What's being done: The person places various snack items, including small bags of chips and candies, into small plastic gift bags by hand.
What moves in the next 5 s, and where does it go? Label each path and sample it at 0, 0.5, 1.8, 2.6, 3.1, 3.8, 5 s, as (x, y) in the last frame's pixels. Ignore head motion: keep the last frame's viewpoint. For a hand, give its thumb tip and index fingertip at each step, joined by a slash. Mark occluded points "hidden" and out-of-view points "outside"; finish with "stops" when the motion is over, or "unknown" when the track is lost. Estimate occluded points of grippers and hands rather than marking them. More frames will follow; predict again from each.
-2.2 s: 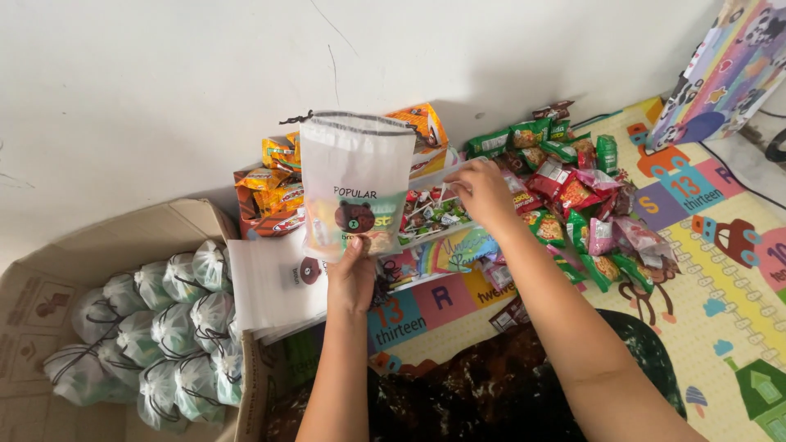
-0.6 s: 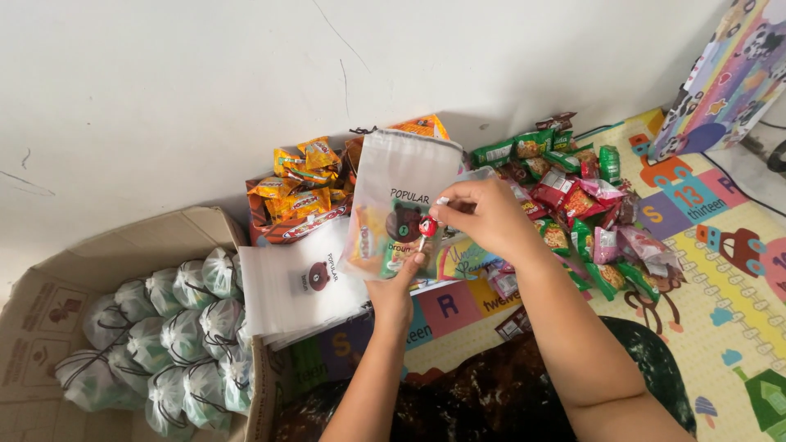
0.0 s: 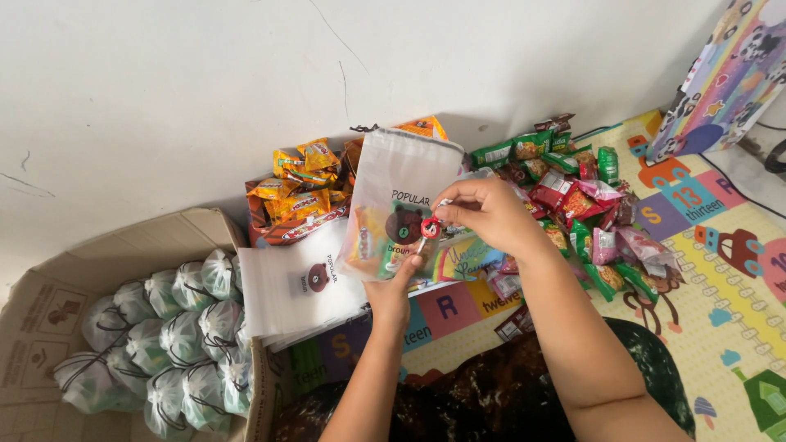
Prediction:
translucent bear-print drawstring gift bag with snacks: (402, 206) (421, 213) (446, 242) (424, 227) (405, 215) (394, 231) (404, 222)
red lollipop: (430, 230) (571, 144) hidden hidden hidden hidden hidden
left hand: (422, 247)/(380, 230) (394, 256)/(367, 222) (431, 264)/(405, 229) (403, 248)/(388, 231) (386, 242)/(358, 228) (370, 250)/(347, 223) (339, 242)/(338, 237)
right hand: (437, 209)/(433, 204) (596, 131)/(598, 129) (462, 199)/(457, 192) (524, 205)/(511, 188) (417, 261)/(427, 252) (437, 231)/(426, 206) (468, 216)/(462, 208)

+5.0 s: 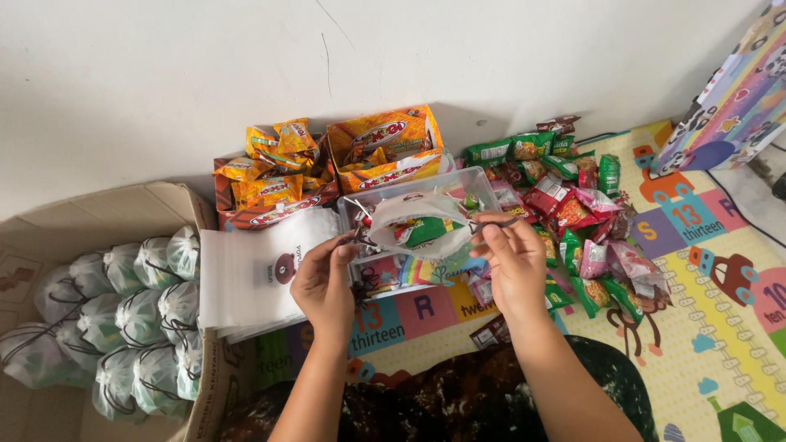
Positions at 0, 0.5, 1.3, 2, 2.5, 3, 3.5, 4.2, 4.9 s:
translucent bear-print drawstring gift bag with snacks: (418, 230) (421, 220) (425, 246) (440, 221) (418, 226) (417, 224) (409, 221) (412, 229) (410, 220)
left hand: (344, 245)/(344, 239) (295, 242)/(298, 241) (322, 236)/(331, 236) (429, 269)/(397, 226) (422, 265)/(379, 222) (394, 262)/(383, 231) (365, 260)/(376, 238) (389, 258)/(368, 232) (381, 259)/(369, 258)
right hand: (489, 229)/(483, 220) (549, 205)/(544, 198) (476, 267)/(459, 208) (471, 214)/(473, 215) (428, 260)/(438, 216) (448, 247)/(451, 216) (456, 246)/(457, 239) (446, 249)/(465, 241) (446, 259)/(456, 245)

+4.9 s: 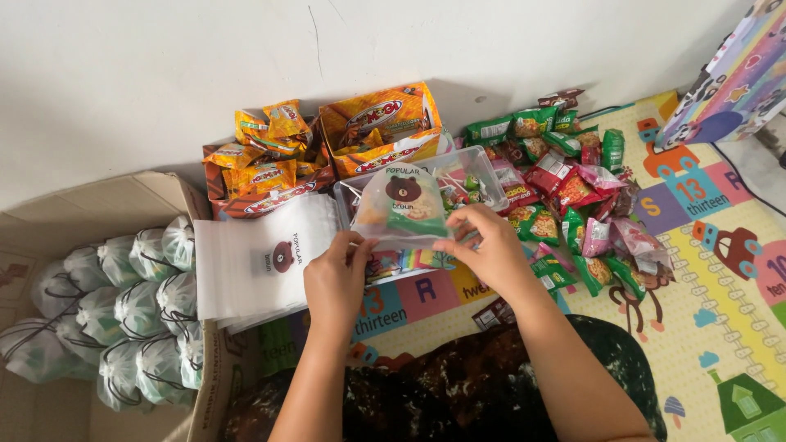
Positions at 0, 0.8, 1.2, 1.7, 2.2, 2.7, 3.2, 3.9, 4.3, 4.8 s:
translucent bear-print drawstring gift bag with snacks: (403, 204) (407, 200) (406, 208) (409, 209) (405, 207) (400, 208) (401, 208) (402, 207) (416, 214) (355, 220)
left hand: (374, 245)/(362, 244) (361, 240)/(360, 239) (366, 261)/(366, 240) (393, 243)/(357, 222) (386, 242)/(349, 211) (375, 242)/(340, 213) (398, 241)/(347, 215) (365, 245)/(349, 208) (376, 253)/(371, 211) (395, 249)/(312, 207)
right hand: (442, 243)/(452, 228) (461, 225)/(463, 226) (467, 231)/(462, 231) (435, 234)/(459, 221) (433, 233)/(452, 216) (449, 235)/(464, 214) (428, 234)/(446, 214) (449, 246)/(452, 203) (442, 217)/(442, 200) (382, 281)/(391, 236)

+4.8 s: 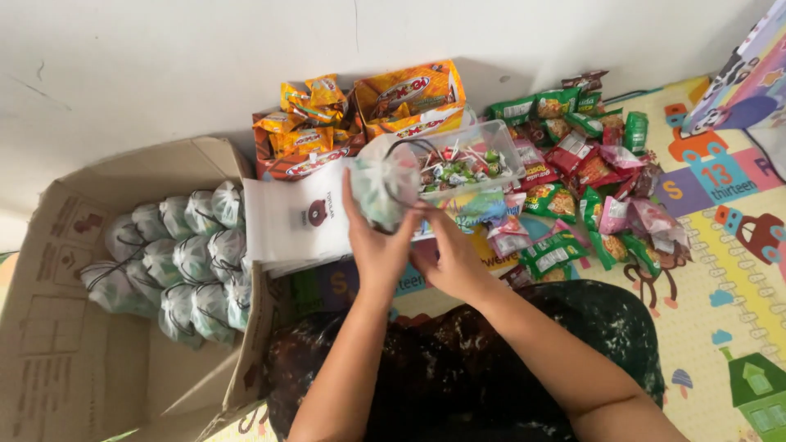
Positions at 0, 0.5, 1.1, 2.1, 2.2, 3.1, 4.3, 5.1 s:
translucent bear-print drawstring gift bag with snacks: (386, 187) (96, 292) (157, 313) (151, 331) stops
translucent bear-print drawstring gift bag: (298, 216) (298, 216) (298, 216) (298, 216) (298, 216) (330, 192) (458, 163) (461, 160)
green Garuda Rosta snack packet: (550, 203) (550, 203) (550, 203) (550, 203) (550, 203) (550, 203) (550, 203) (563, 188)
left hand: (420, 222)/(344, 179) (122, 299)/(66, 291) (176, 325)/(137, 313) (138, 260)/(73, 262) (180, 227)/(137, 208) (327, 207)/(325, 196) (424, 205)/(430, 191) (431, 209)/(439, 196)
right hand: (406, 253)/(416, 209) (437, 208)/(447, 175) (445, 208)/(452, 177) (445, 214)/(452, 184) (444, 214)/(451, 183) (446, 207)/(452, 176) (568, 197)/(572, 200) (542, 211)/(559, 207)

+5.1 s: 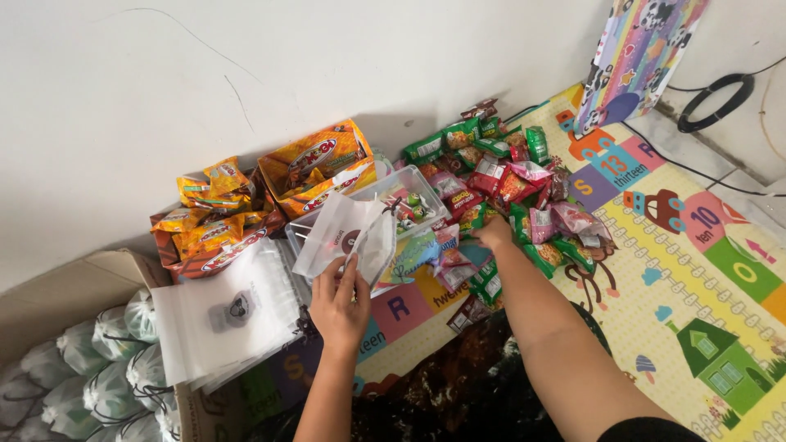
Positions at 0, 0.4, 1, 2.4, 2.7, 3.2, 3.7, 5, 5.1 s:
translucent bear-print drawstring gift bag: (348, 238) (345, 248) (339, 252) (358, 287) (372, 290) (368, 283) (307, 251) (321, 244) (324, 251)
green Garuda Rosta snack packet: (474, 219) (496, 193) (420, 273) (354, 275) (346, 294) (330, 306) (293, 289) (317, 285) (318, 289)
pink panda snack packet: (531, 172) (531, 172) (531, 172) (531, 172) (531, 172) (531, 172) (524, 175) (462, 204) (459, 216)
left hand: (351, 272)/(355, 258) (351, 278)/(353, 262) (362, 293)/(361, 269) (345, 315)/(324, 299) (358, 316)/(340, 300) (344, 305)/(332, 295) (282, 279)/(289, 272) (299, 274)/(301, 267) (305, 275)/(305, 268)
right hand: (471, 234)/(486, 225) (502, 198)/(511, 187) (453, 267)/(446, 245) (395, 298)/(387, 290) (368, 294)/(355, 283) (387, 279)/(367, 264) (494, 183)/(488, 173) (473, 207)/(478, 185) (467, 211)/(471, 188)

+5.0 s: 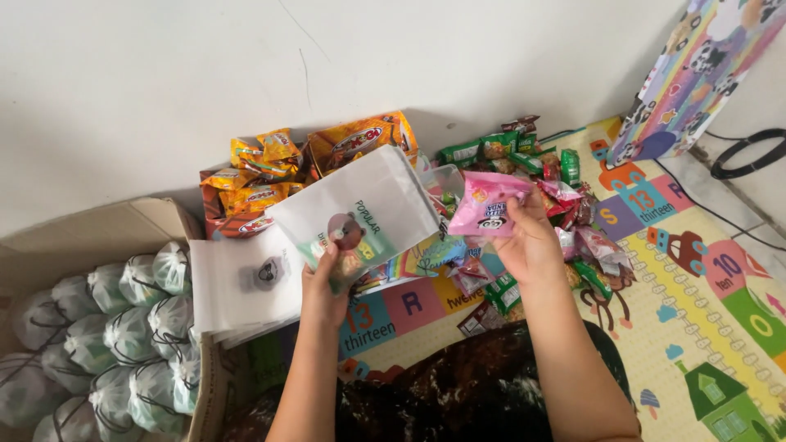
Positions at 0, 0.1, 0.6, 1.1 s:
translucent bear-print drawstring gift bag: (354, 217) (356, 224) (366, 236) (381, 246)
green Garuda Rosta snack packet: (345, 254) (346, 258) (342, 268) (356, 273)
pink panda snack packet: (490, 205) (484, 216) (498, 213) (487, 238)
left hand: (329, 242)/(329, 237) (335, 244)/(333, 239) (340, 251)/(338, 246) (351, 258)/(349, 251)
right hand: (506, 204)/(513, 185) (500, 206)/(507, 185) (507, 218)/(518, 187) (479, 243)/(487, 206)

